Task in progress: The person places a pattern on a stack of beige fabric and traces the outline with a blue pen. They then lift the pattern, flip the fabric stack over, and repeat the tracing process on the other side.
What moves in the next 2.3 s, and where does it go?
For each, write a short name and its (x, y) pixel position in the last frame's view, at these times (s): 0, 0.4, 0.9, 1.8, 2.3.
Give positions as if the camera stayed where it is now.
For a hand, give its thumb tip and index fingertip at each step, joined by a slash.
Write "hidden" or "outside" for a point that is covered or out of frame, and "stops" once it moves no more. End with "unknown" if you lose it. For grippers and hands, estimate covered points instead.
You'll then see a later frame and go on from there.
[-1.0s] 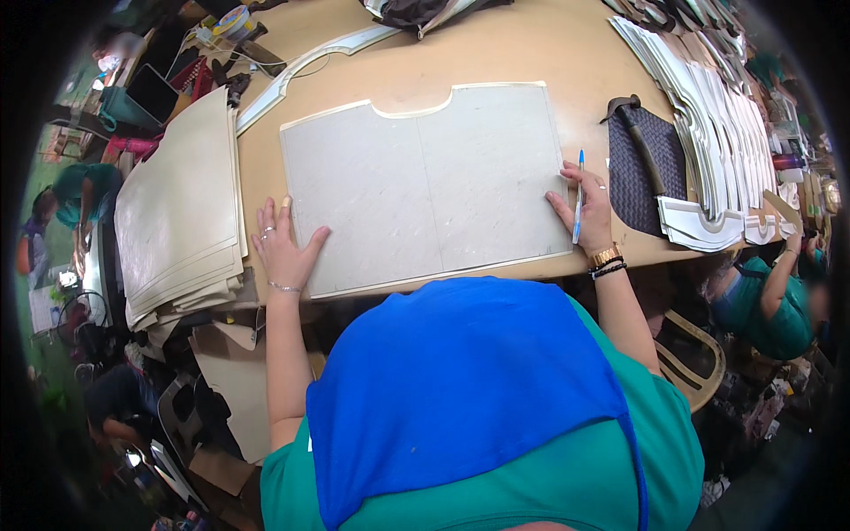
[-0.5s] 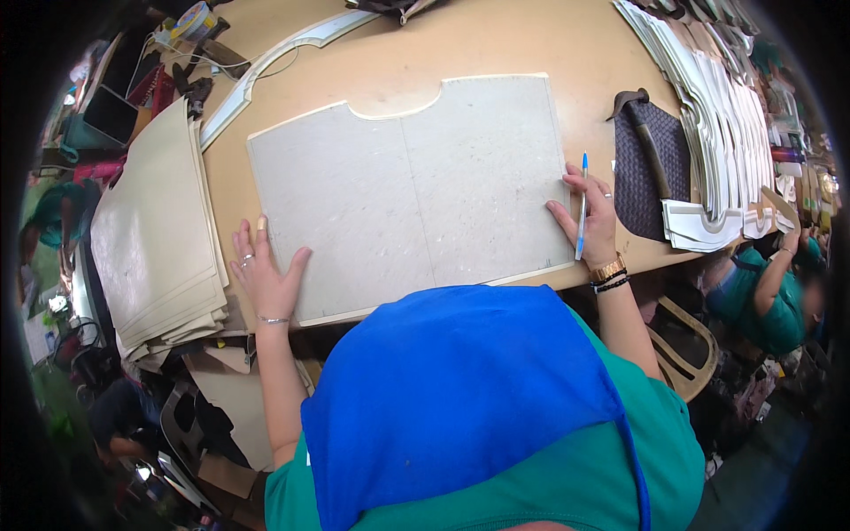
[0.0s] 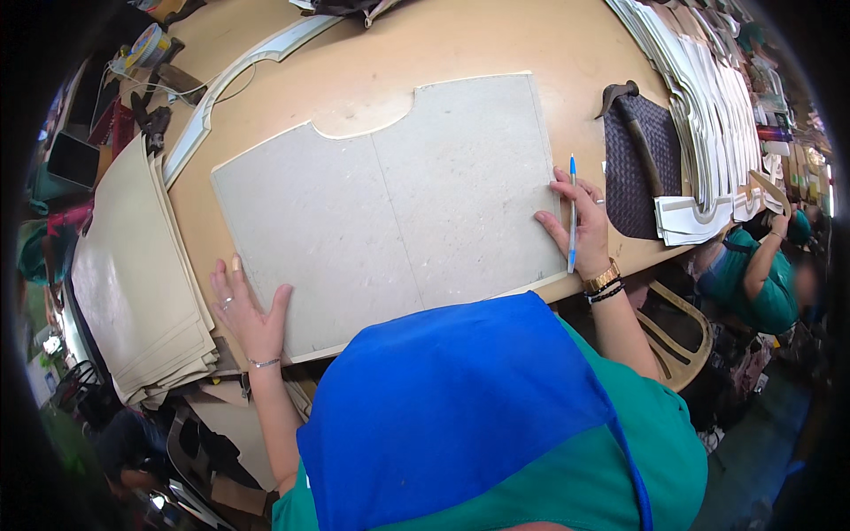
blue ballpoint pen: (572, 214) (575, 214) (578, 215) (606, 195) (357, 318)
grey pattern board with curved notch: (392, 212) (389, 221) (400, 216) (405, 232) (401, 236)
right hand: (541, 216)/(554, 186) (542, 217)/(555, 186) (547, 215)/(557, 186) (596, 180)/(592, 158) (335, 329)/(332, 326)

